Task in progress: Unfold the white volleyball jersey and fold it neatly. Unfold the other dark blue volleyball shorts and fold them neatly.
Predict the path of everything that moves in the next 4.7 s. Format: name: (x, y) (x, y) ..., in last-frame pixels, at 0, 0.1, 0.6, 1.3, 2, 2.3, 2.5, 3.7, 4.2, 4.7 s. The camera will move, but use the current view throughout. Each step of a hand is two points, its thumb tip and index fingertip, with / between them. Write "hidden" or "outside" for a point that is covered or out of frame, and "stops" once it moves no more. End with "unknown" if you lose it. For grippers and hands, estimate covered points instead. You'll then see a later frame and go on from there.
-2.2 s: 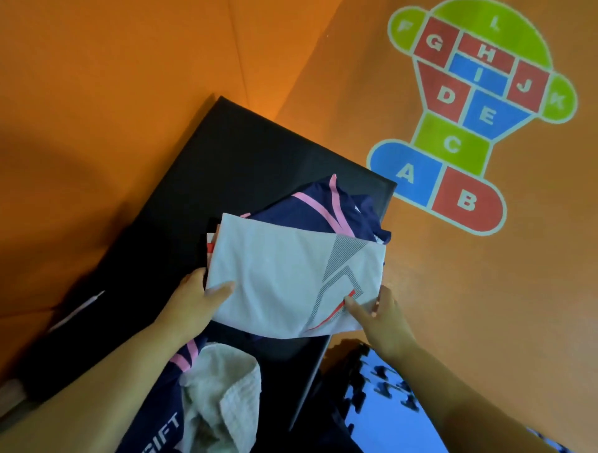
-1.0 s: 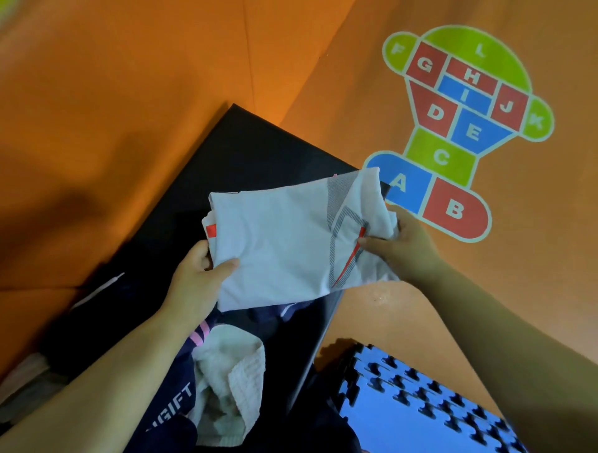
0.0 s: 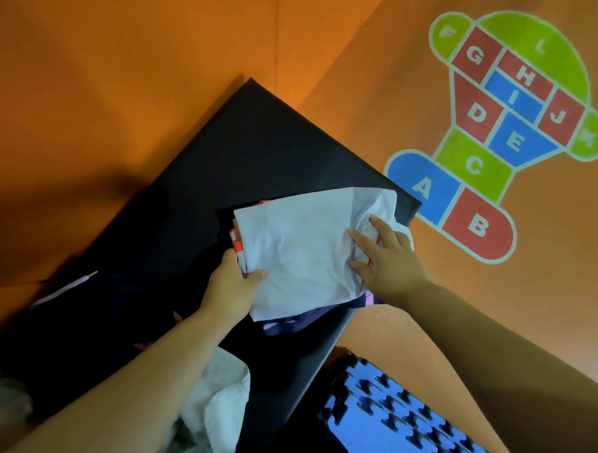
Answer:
white volleyball jersey: (316, 252) (318, 243) (323, 232) (337, 234) stops
dark blue volleyball shorts: (98, 322) (98, 322) (98, 322) (98, 322) (123, 401) (163, 398) (181, 388) outside hidden hidden
left hand: (263, 268)/(249, 256) (261, 251)/(250, 235) (235, 260)/(225, 244) outside outside (78, 368)/(54, 341) (96, 362)/(75, 335) unknown
right hand: (349, 255)/(350, 227) (349, 253)/(354, 226) (354, 257)/(364, 228) (167, 440)/(175, 395) (168, 439)/(164, 416) (170, 397)/(167, 385) (149, 321)/(152, 283) unknown

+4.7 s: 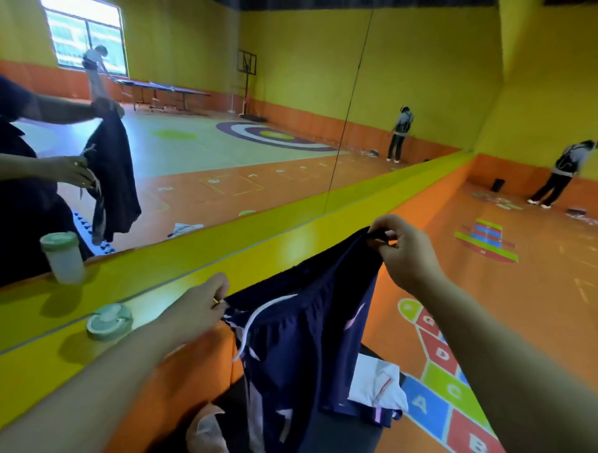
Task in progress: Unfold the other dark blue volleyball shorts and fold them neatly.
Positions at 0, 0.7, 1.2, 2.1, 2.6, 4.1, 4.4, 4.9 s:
dark blue volleyball shorts: (304, 341) (273, 339) (248, 359) (264, 361) (274, 369) (313, 330) (301, 374) (316, 358)
left hand: (220, 298)/(218, 300) (214, 275)/(222, 260) (267, 267)/(281, 234) (257, 281)/(271, 247) (261, 270)/(276, 237) (224, 236)/(212, 230) (249, 261)/(226, 261) (298, 284)/(289, 270)
right hand: (370, 240)/(367, 233) (360, 296)/(346, 288) (266, 378)/(263, 344) (315, 334)/(303, 320) (292, 326)/(283, 316) (419, 259)/(427, 248) (387, 285)/(391, 283) (337, 289)/(338, 268)

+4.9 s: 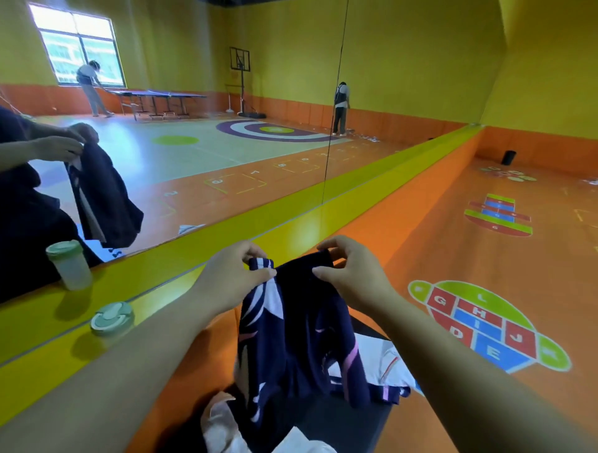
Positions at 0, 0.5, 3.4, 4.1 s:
dark blue volleyball shorts: (299, 336) (285, 299) (300, 313) (290, 373)
left hand: (275, 268)/(267, 255) (184, 229)/(197, 221) (278, 341)/(286, 324) (281, 430)/(285, 419)
right hand: (314, 269)/(314, 249) (376, 248)/(380, 237) (330, 332)/(324, 322) (320, 420)/(314, 409)

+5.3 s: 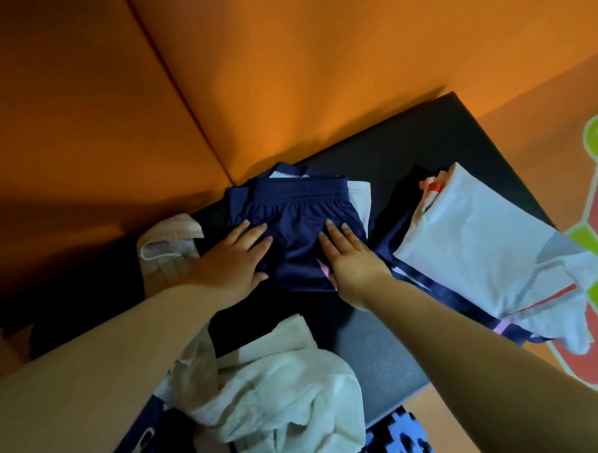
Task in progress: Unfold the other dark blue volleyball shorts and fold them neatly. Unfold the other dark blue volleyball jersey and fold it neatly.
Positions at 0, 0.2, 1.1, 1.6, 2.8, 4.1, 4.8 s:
left hand: (271, 268)/(273, 228) (267, 273)/(268, 247) outside outside outside unknown
right hand: (330, 267)/(320, 225) (322, 259)/(323, 234) outside/(141, 441) outside outside unknown

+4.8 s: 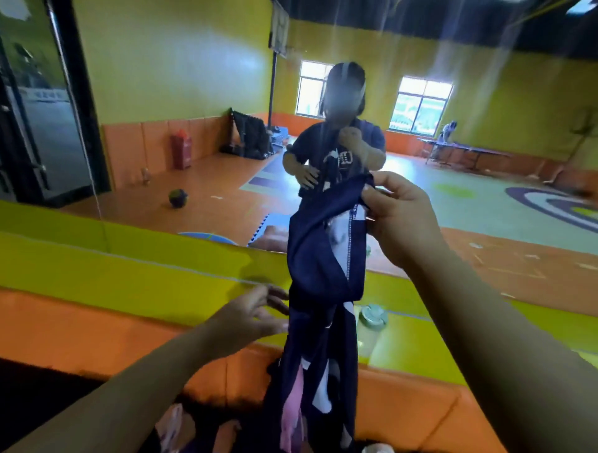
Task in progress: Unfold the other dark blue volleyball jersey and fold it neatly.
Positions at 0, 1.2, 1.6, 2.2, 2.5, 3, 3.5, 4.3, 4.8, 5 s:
dark blue volleyball jersey: (322, 313) (445, 399) (450, 378) outside outside outside outside outside outside outside
left hand: (293, 327)/(293, 302) (488, 258)/(515, 265) (520, 246)/(526, 237) (501, 328)/(516, 326) (521, 379)/(512, 348) (533, 383)/(476, 329) (513, 326)/(534, 310) (520, 301)/(528, 311) (547, 334)/(510, 305) (553, 328)/(523, 309)
right hand: (356, 188)/(356, 186) (570, 348)/(571, 357) (555, 418)/(563, 436) outside outside outside outside outside outside outside

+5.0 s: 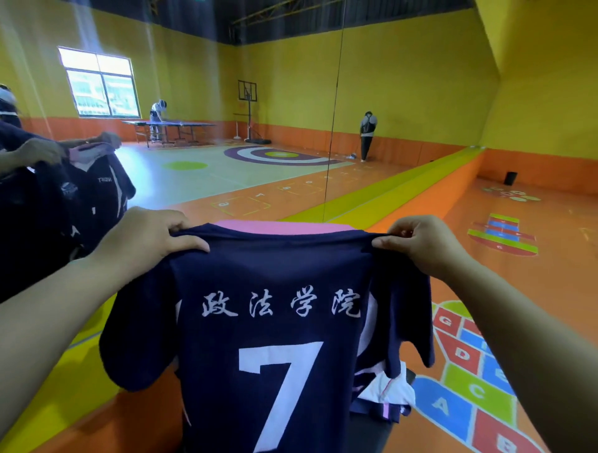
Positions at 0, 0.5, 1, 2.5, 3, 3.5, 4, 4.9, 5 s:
dark blue volleyball jersey: (271, 341) (304, 333) (331, 318) (399, 316) (400, 303) (401, 292) (398, 277) (376, 258) (374, 258)
left hand: (210, 244)/(188, 242) (236, 207)/(219, 221) (274, 191)/(266, 201) (381, 254)/(384, 262) (390, 257)/(400, 255) (396, 252)/(394, 229) (390, 231)/(380, 230) (392, 189)/(382, 185) (389, 187)/(378, 183)
right hand: (371, 241)/(387, 248) (405, 232)/(410, 250) (437, 230)/(448, 242) (412, 260)/(413, 270) (400, 259)/(399, 251) (398, 253)/(392, 250) (399, 245)/(404, 236) (403, 249)/(400, 254) (405, 249)/(398, 255)

